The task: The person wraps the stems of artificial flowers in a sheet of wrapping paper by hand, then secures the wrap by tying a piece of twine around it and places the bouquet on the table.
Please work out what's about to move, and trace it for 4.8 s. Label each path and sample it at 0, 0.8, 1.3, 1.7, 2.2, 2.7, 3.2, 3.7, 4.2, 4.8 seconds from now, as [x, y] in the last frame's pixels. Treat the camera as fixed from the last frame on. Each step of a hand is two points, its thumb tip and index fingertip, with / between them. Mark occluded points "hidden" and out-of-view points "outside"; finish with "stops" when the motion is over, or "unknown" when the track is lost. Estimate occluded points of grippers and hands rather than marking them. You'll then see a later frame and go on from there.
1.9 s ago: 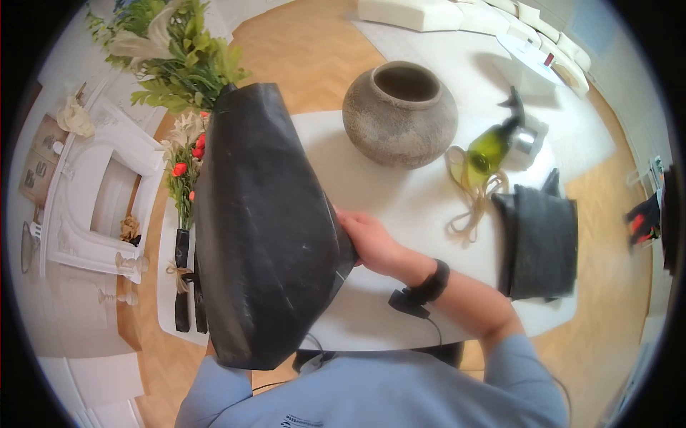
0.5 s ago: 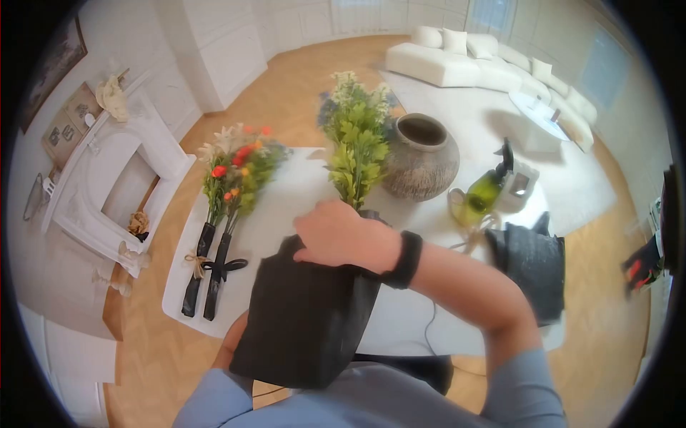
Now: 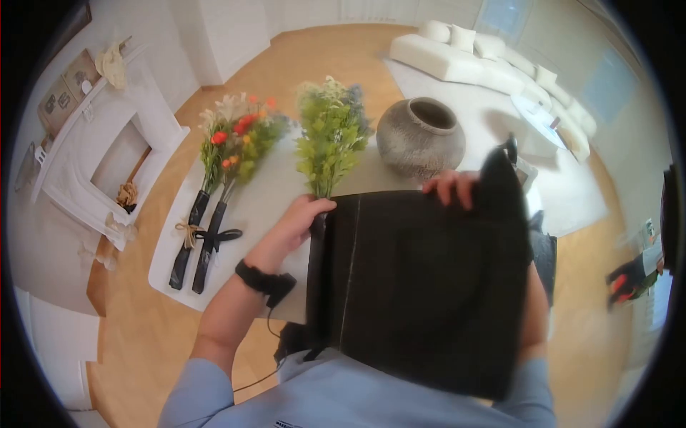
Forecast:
bunch of blue and white artificial flowers: [326, 155] [327, 155] [328, 158] [331, 153] [307, 150] [314, 154] [317, 161] [311, 159] [306, 159] [318, 153]
black wrapping paper sheet: [420, 284] [392, 270] [406, 267] [426, 262] [416, 247] [414, 263] [420, 265] [451, 257] [455, 241] [379, 265]
left hand: [332, 202]/[337, 201] [326, 199]/[337, 193] [334, 198]/[336, 196] [335, 195]/[345, 187] [309, 184]/[317, 181] [318, 179]/[313, 193] [327, 186]/[323, 198] [323, 181]/[322, 192] [316, 179]/[314, 190] [326, 180]/[322, 195]
right hand: [479, 192]/[464, 207] [462, 235]/[467, 228] [487, 202]/[478, 208] [474, 165]/[451, 166] [478, 155]/[462, 157] [469, 202]/[452, 205] [449, 228]/[435, 233] [454, 229]/[441, 234] [470, 199]/[459, 206] [502, 208]/[492, 195]

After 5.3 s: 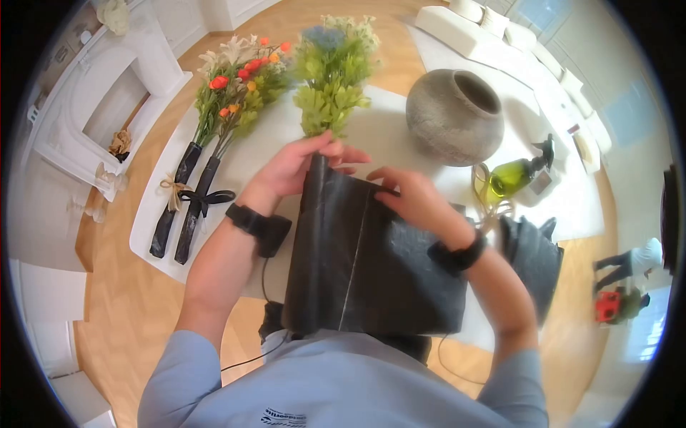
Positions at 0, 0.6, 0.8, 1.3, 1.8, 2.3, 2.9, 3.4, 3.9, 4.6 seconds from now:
bunch of blue and white artificial flowers: [328, 98] [321, 88] [315, 85] [339, 94] [349, 107] [342, 113] [327, 121] [327, 121] [327, 121] [320, 124]
black wrapping paper sheet: [373, 257] [395, 240] [411, 269] [477, 323] [534, 286] [537, 289] [574, 260] [513, 259] [428, 255] [397, 241]
left hand: [329, 131]/[325, 156] [332, 109]/[330, 133] [327, 99]/[323, 115] [350, 114]/[341, 124] [340, 137]/[331, 137] [334, 142]/[310, 92] [422, 238]/[418, 195] [400, 243]/[410, 217] [318, 246]/[328, 210] [289, 194]/[275, 172]
right hand: [381, 200]/[380, 178] [324, 233]/[332, 235] [353, 310]/[358, 306] [519, 357]/[515, 331] [604, 282]/[590, 226] [589, 263]/[595, 215] unknown

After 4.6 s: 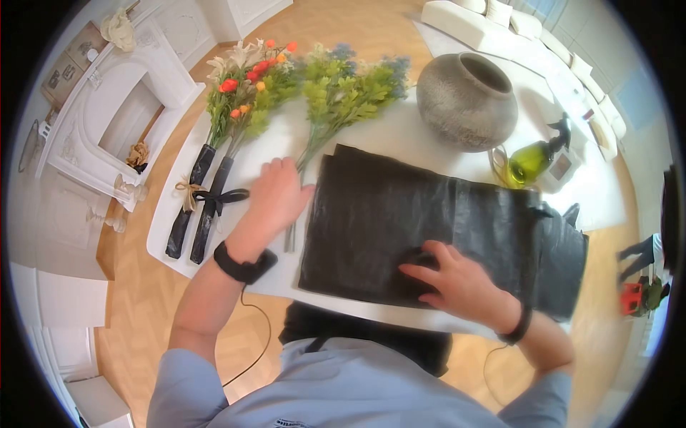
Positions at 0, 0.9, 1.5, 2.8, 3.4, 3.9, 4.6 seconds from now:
bunch of blue and white artificial flowers: [330, 116] [441, 42] [468, 75] [345, 107] [348, 128] [355, 127] [355, 132]
black wrapping paper sheet: [416, 230] [411, 241] [411, 241] [411, 241] [411, 241] [421, 246] [420, 245]
left hand: [303, 188]/[289, 167] [370, 169]/[373, 148] [372, 210]/[383, 209] [286, 253]/[276, 241] [305, 283]/[292, 282] [295, 262]/[292, 244] [324, 275]/[308, 227]
right hand: [428, 296]/[409, 268] [388, 78]/[364, 103] [382, 112]/[385, 150] [343, 162]/[336, 187] [338, 188]/[327, 205] [336, 186]/[327, 200] [329, 191]/[322, 207]

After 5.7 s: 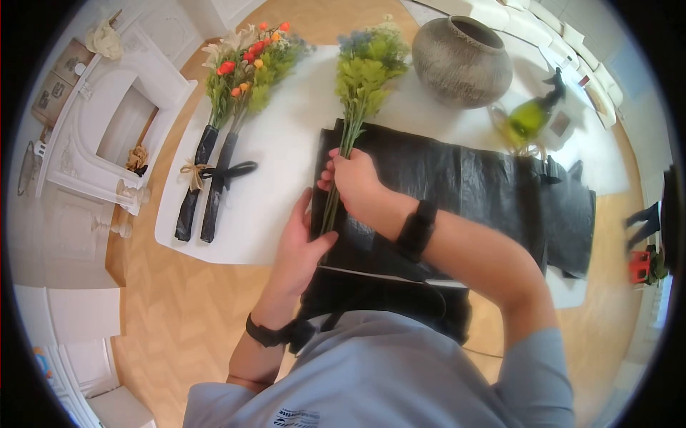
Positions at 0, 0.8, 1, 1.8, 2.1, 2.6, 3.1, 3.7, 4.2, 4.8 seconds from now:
bunch of blue and white artificial flowers: [360, 98] [351, 96] [350, 99] [342, 87] [341, 87] [338, 81] [344, 97] [348, 95] [351, 74] [350, 68]
black wrapping paper sheet: [434, 195] [424, 212] [423, 214] [415, 210] [415, 210] [414, 210] [420, 217] [420, 217] [419, 209] [419, 208]
left hand: [333, 236]/[313, 192] [331, 235]/[320, 194] [332, 238]/[324, 199] [331, 238]/[319, 192] [331, 240]/[316, 192] [327, 239]/[317, 192] [324, 234]/[328, 204] [330, 234]/[328, 204] [326, 235]/[320, 200] [323, 236]/[319, 204]
right hand: [334, 157]/[330, 156] [354, 138]/[356, 134] [335, 170]/[331, 166] [338, 166]/[325, 166] [336, 164]/[316, 166] [338, 160]/[326, 156] [347, 163]/[341, 163] [356, 166]/[350, 161] [332, 142]/[323, 138] [350, 144]/[335, 144]

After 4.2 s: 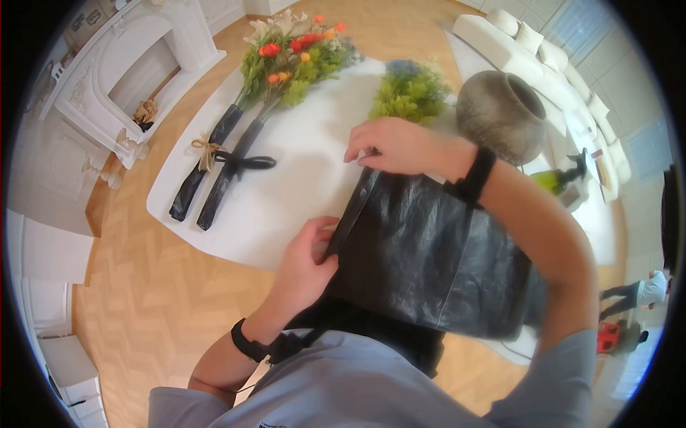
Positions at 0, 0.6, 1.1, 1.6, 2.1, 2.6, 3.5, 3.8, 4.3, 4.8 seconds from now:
bunch of blue and white artificial flowers: [405, 105] [405, 97] [399, 103] [397, 104] [397, 106] [396, 105] [398, 104] [397, 106] [401, 112] [398, 118]
black wrapping paper sheet: [429, 253] [426, 250] [415, 255] [406, 259] [397, 267] [389, 260] [395, 255] [394, 257] [390, 262] [393, 267]
left hand: [334, 257]/[337, 221] [332, 258]/[335, 225] [323, 257]/[326, 221] [308, 256]/[313, 223] [297, 254]/[299, 227] [293, 248]/[293, 223] [302, 235]/[300, 220] [303, 233]/[301, 221] [308, 242]/[303, 231] [308, 272]/[312, 255]
right hand: [366, 167]/[357, 160] [380, 172]/[365, 167] [375, 176]/[367, 168] [360, 177]/[347, 169] [354, 181]/[344, 175] [350, 169]/[336, 167] [347, 178]/[348, 168] [351, 174]/[350, 170] [352, 191]/[344, 184] [357, 197]/[354, 194]

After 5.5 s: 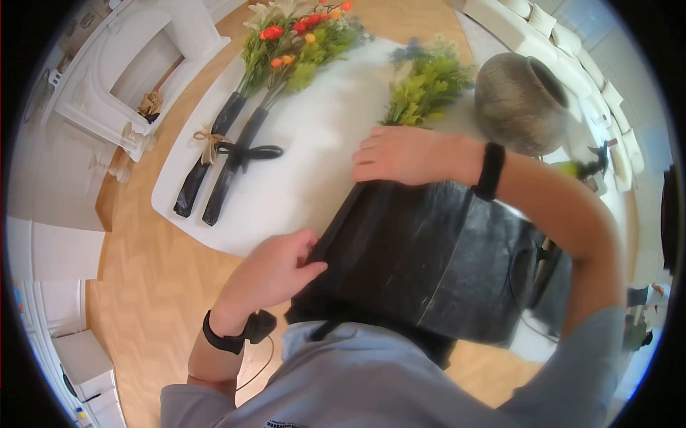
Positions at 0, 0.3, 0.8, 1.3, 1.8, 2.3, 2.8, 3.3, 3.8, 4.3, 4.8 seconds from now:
bunch of blue and white artificial flowers: [418, 98] [424, 98] [418, 95] [401, 92] [404, 102] [441, 112] [446, 109] [442, 117] [440, 119] [433, 119] [444, 122]
black wrapping paper sheet: [423, 259] [429, 259] [426, 256] [434, 252] [451, 239] [479, 270] [484, 260] [484, 255] [480, 254] [474, 254] [483, 255]
left hand: [319, 263]/[312, 253] [339, 245]/[338, 226] [329, 247]/[326, 231] [347, 238]/[346, 225] [349, 239]/[355, 230] [386, 240]/[395, 234] [387, 240]/[394, 236] [409, 181]/[411, 183] [410, 183]/[413, 184] [406, 184]/[410, 184] [416, 183]/[419, 186]
right hand: [379, 174]/[366, 177] [386, 174]/[371, 177] [384, 173]/[369, 165] [385, 173]/[373, 169] [381, 299]/[385, 292] [367, 318]/[339, 324] [386, 292]/[359, 296] [379, 298]/[356, 293] [377, 297]/[358, 296] [374, 299]/[352, 291] [379, 303]/[365, 302]

